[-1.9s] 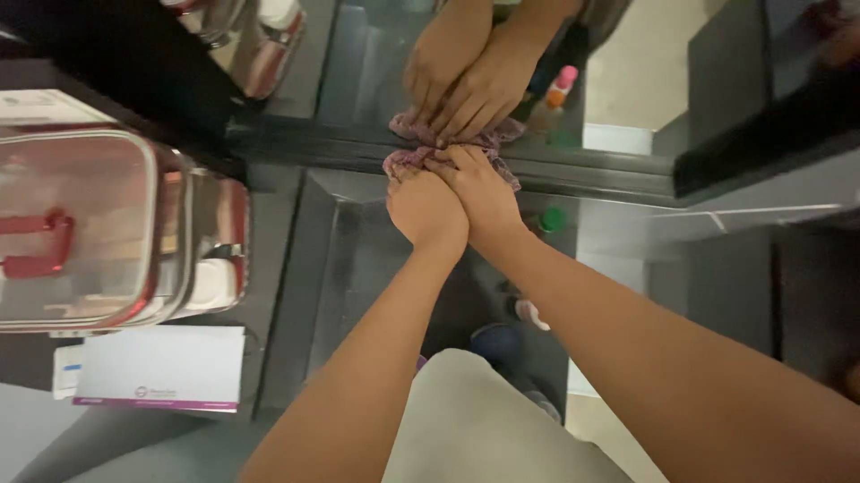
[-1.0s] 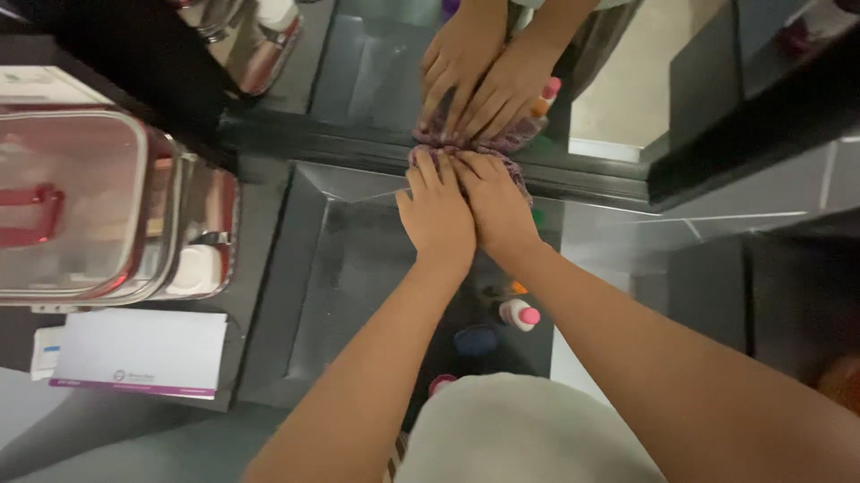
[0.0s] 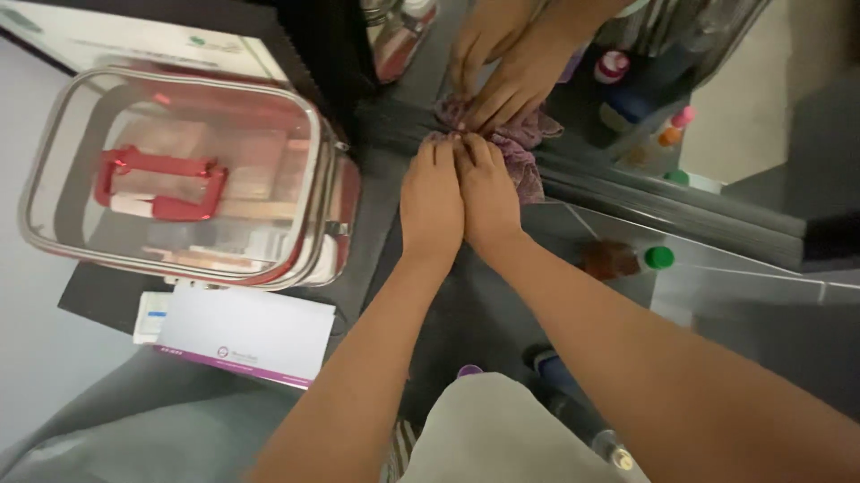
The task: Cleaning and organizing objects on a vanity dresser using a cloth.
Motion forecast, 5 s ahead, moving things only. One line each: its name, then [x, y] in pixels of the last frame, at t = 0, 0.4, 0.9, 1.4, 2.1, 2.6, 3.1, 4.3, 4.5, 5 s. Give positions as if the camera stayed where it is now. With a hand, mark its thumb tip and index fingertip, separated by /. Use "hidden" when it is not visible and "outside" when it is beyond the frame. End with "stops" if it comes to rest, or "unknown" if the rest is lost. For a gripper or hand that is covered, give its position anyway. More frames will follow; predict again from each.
purple cleaning cloth: [503, 161] [453, 144] [435, 133] [425, 135] [429, 143] [444, 145] [521, 173] [675, 222] [687, 228] [717, 265]
left hand: [454, 170]/[448, 143] [434, 146]/[423, 125] [406, 157]/[384, 130] [398, 146]/[384, 131] [397, 156]/[368, 120] [415, 146]/[402, 125] [496, 176]/[481, 153] [634, 222]/[619, 216] [649, 229]/[634, 221] [703, 270]/[703, 236]
right hand: [457, 183]/[456, 139] [414, 170]/[408, 135] [394, 181]/[389, 125] [383, 180]/[378, 136] [394, 180]/[388, 138] [422, 171]/[418, 136] [510, 201]/[508, 168] [672, 252]/[671, 220] [685, 252]/[686, 221] [712, 287]/[738, 257]

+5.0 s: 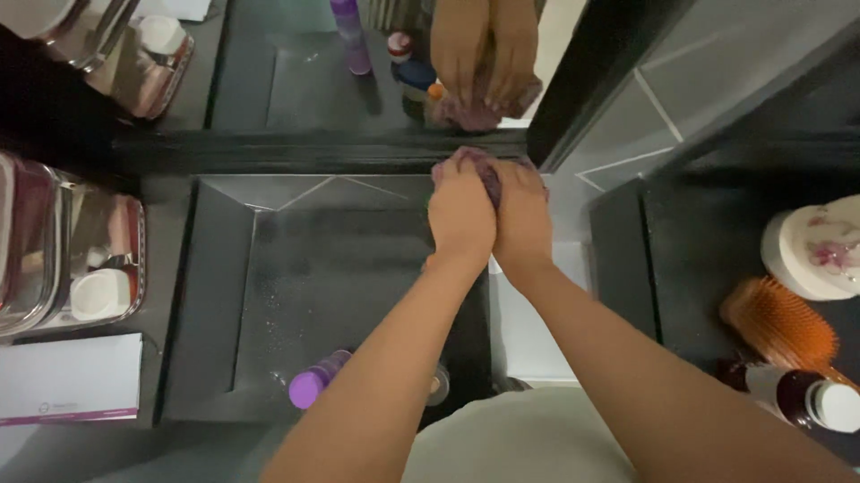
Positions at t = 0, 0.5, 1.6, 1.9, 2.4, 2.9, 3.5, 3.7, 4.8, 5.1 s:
purple cleaning cloth: [484, 177] [481, 213] [471, 151] [480, 152] [498, 174] [503, 207] [527, 171] [529, 167] [526, 165] [509, 157]
left hand: [479, 185]/[471, 154] [461, 158]/[438, 154] [446, 155]/[441, 144] [459, 162]/[452, 140] [481, 163]/[482, 149] [480, 171]/[475, 165] [515, 161]/[518, 149] [527, 163]/[525, 154] [507, 179]/[512, 163] [497, 175]/[499, 162]
right hand: [481, 198]/[489, 163] [495, 179]/[505, 177] [449, 197]/[447, 153] [460, 184]/[464, 152] [503, 187]/[519, 167] [522, 162]/[504, 170] [532, 160]/[537, 170] [547, 163]/[534, 167] [520, 181]/[522, 152] [511, 165]/[503, 168]

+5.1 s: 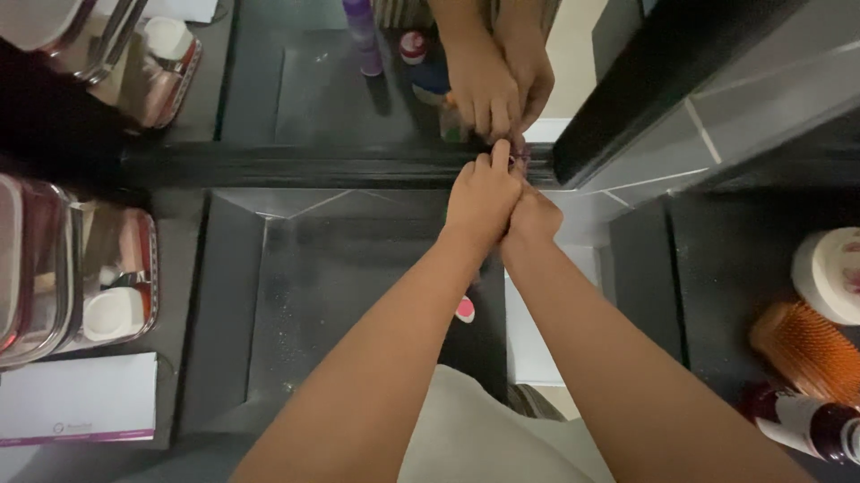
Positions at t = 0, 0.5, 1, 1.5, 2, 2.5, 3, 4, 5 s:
purple cleaning cloth: [519, 164] [463, 227] [443, 220] [501, 197] [475, 192] [489, 196] [481, 202] [473, 227] [470, 230]
left hand: [507, 182]/[509, 169] [457, 182]/[452, 172] [457, 168]/[446, 147] [501, 184]/[481, 157] [508, 179]/[507, 158] [522, 162]/[500, 173] [528, 160]/[511, 159] [537, 180]/[544, 164] [540, 185]/[548, 167]
right hand: [520, 171]/[511, 174] [462, 174]/[450, 171] [474, 181]/[466, 185] [529, 173]/[518, 189] [519, 176]/[509, 175] [519, 177]/[507, 175] [528, 173]/[516, 172] [548, 200]/[532, 196] [551, 197]/[534, 181]

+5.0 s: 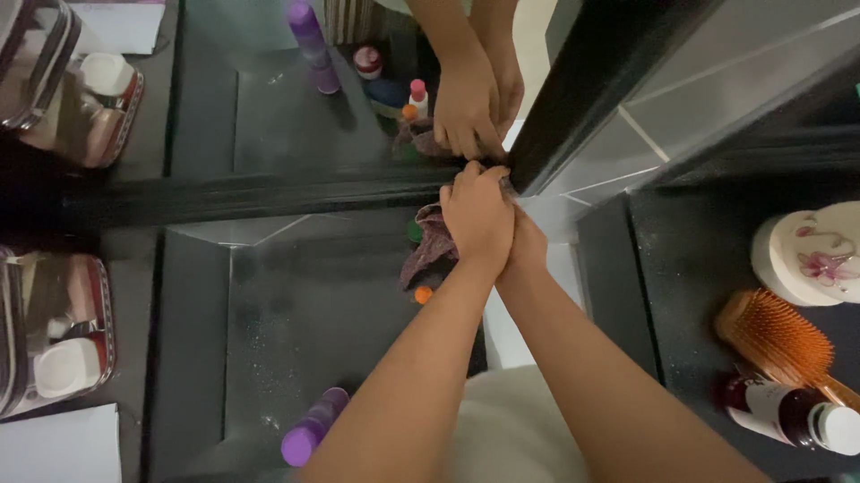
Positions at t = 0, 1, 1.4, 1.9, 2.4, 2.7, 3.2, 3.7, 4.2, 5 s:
purple cleaning cloth: [433, 241] [443, 245] [447, 243] [452, 239] [445, 254] [451, 249] [449, 250] [444, 255] stops
left hand: [497, 190]/[503, 170] [501, 179]/[500, 168] [499, 183]/[503, 171] [500, 170]/[485, 166] [496, 172]/[490, 173] [503, 167]/[497, 173] [502, 170]/[492, 184] [498, 170]/[487, 181] [497, 170]/[489, 180] [508, 185]/[500, 194]
right hand: [513, 199]/[495, 185] [521, 201]/[503, 184] [523, 203]/[505, 185] [514, 190]/[503, 181] [512, 192]/[496, 187] [522, 192]/[502, 182] [524, 199]/[510, 187] [517, 192]/[502, 182] [520, 202]/[505, 191] [519, 206]/[508, 203]

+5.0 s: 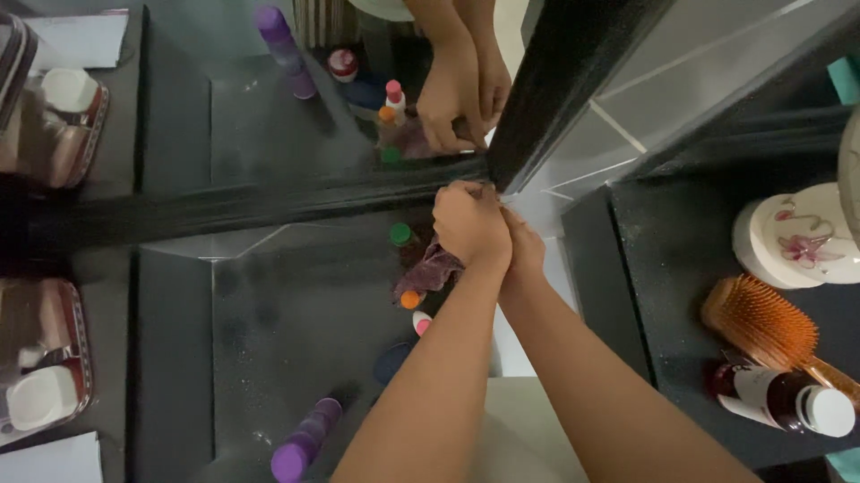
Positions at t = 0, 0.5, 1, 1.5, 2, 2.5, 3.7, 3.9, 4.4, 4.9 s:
purple cleaning cloth: [434, 264] [423, 268] [407, 268] [405, 269] [402, 269] [400, 270] [436, 265] [430, 262] [399, 268] [342, 268]
left hand: [492, 186]/[484, 196] [468, 185]/[462, 195] [448, 188]/[442, 198] [449, 191]/[442, 200] [448, 191]/[439, 200] [445, 190]/[437, 200] [495, 180]/[487, 188] [487, 183]/[475, 193] [427, 182]/[421, 196] [351, 189]/[348, 203]
right hand: [505, 207]/[494, 204] [481, 203]/[469, 198] [476, 198]/[498, 166] [465, 206]/[493, 171] [463, 202]/[485, 168] [459, 206]/[500, 159] [510, 192]/[500, 193] [501, 191]/[490, 192] [444, 190]/[436, 194] [381, 193]/[375, 196]

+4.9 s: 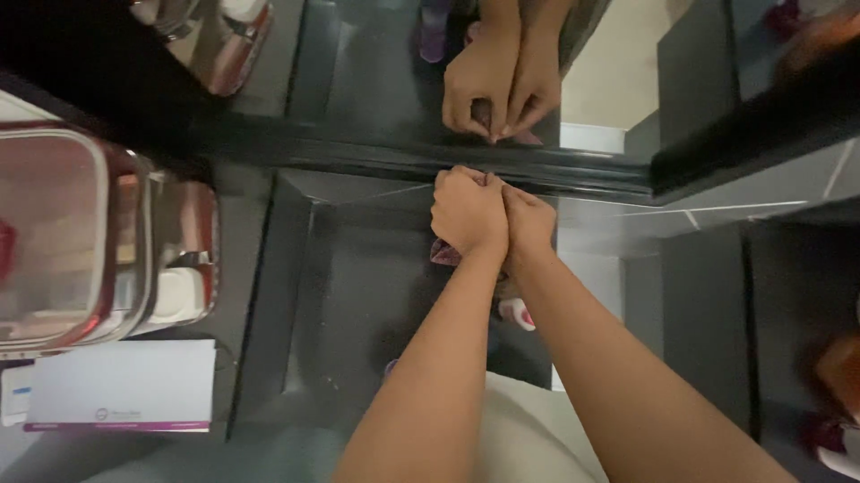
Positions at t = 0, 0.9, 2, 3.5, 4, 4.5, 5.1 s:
purple cleaning cloth: [446, 250] [331, 249] [276, 185] [255, 202] [280, 202] [341, 233] [422, 243]
left hand: [489, 175]/[481, 188] [310, 151]/[309, 167] [263, 170]/[287, 179] [278, 139]/[209, 158] [330, 153]/[266, 165] [402, 177]/[386, 171] [514, 183]/[503, 174]
right hand: [500, 185]/[489, 187] [336, 159]/[339, 164] [289, 166]/[284, 173] [327, 192]/[317, 196] [345, 185]/[334, 188] [411, 200]/[400, 203] [523, 207]/[517, 201]

